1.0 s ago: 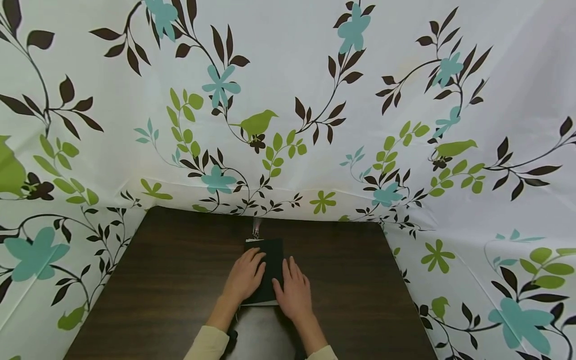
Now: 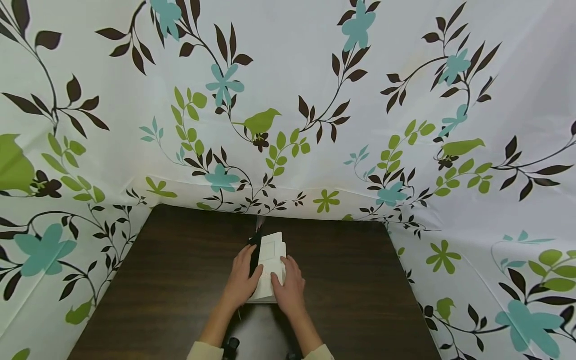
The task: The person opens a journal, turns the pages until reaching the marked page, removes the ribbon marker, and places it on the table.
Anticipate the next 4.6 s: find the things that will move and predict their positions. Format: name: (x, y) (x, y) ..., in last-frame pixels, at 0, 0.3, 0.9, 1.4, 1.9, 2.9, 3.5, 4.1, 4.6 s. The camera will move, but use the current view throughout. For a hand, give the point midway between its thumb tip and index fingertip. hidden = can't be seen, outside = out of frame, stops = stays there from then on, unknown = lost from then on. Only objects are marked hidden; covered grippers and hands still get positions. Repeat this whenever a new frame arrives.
black journal with white pages: (267, 267) (266, 267) (262, 265) (254, 267) stops
left hand: (255, 258) (253, 257) (239, 262) (224, 269) (226, 272) (224, 268) (224, 265) (219, 260) (218, 260)
right hand: (274, 269) (275, 281) (244, 276) (259, 295) (261, 300) (272, 268) (243, 274) (245, 290) (255, 296)

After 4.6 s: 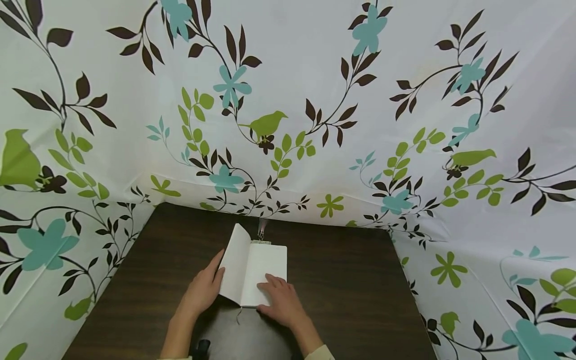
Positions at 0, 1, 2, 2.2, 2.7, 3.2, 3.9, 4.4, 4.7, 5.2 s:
left hand: (218, 263) (215, 260) (222, 265) (223, 267) (212, 265) (206, 264) stops
right hand: (254, 300) (260, 301) (240, 282) (233, 289) (240, 294) (255, 298) (257, 299) (262, 305) (263, 304) (270, 275)

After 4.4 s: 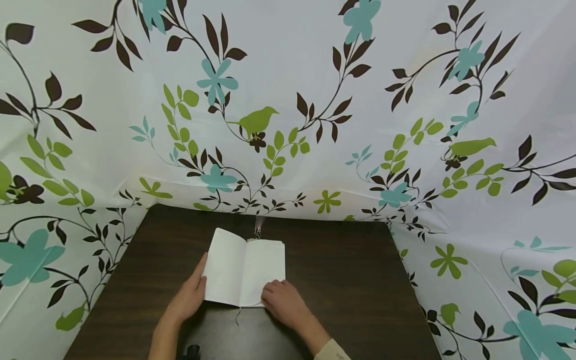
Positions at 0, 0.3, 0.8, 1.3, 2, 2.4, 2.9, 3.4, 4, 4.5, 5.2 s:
cream bookmark with pink tassel: hidden hidden hidden (253, 269) (253, 269) (259, 269) (259, 268) (257, 268) (255, 267) (293, 256) (298, 261)
right hand: (259, 306) (261, 304) (267, 275) (229, 299) (235, 302) (242, 304) (247, 288) (255, 281) (259, 276) (299, 265) (307, 270)

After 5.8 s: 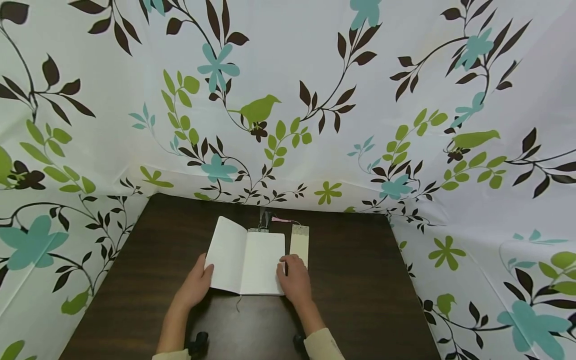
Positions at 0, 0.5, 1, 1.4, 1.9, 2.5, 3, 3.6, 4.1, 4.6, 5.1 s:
right hand: (276, 268) (251, 287) (253, 290) (253, 289) (261, 297) (262, 291) (264, 263) (231, 291) (252, 289) (254, 291) (259, 296)

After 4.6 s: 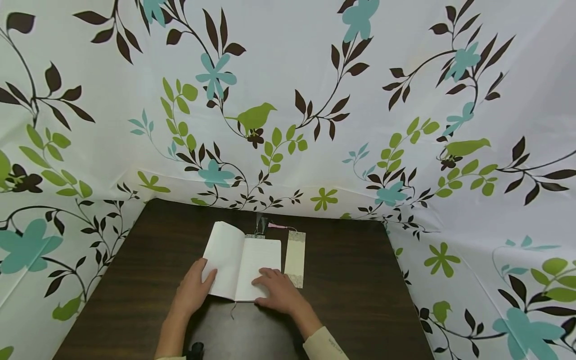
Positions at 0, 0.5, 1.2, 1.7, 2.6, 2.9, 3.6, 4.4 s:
right hand: (250, 297) (254, 302) (259, 292) (255, 276) (225, 290) (238, 291) (249, 295) (253, 299)

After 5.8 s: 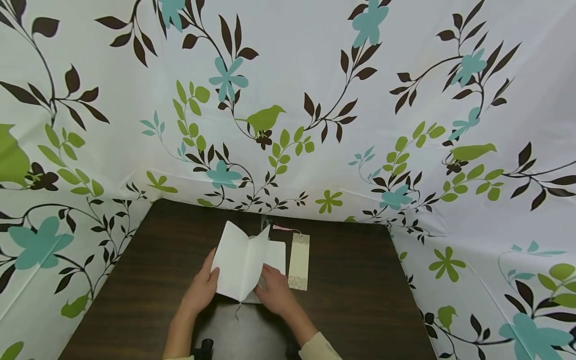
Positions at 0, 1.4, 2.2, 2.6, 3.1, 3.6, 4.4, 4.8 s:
right hand: (248, 278) (255, 292) (260, 299) (263, 300) (262, 294) (268, 271) (230, 281) (251, 268)

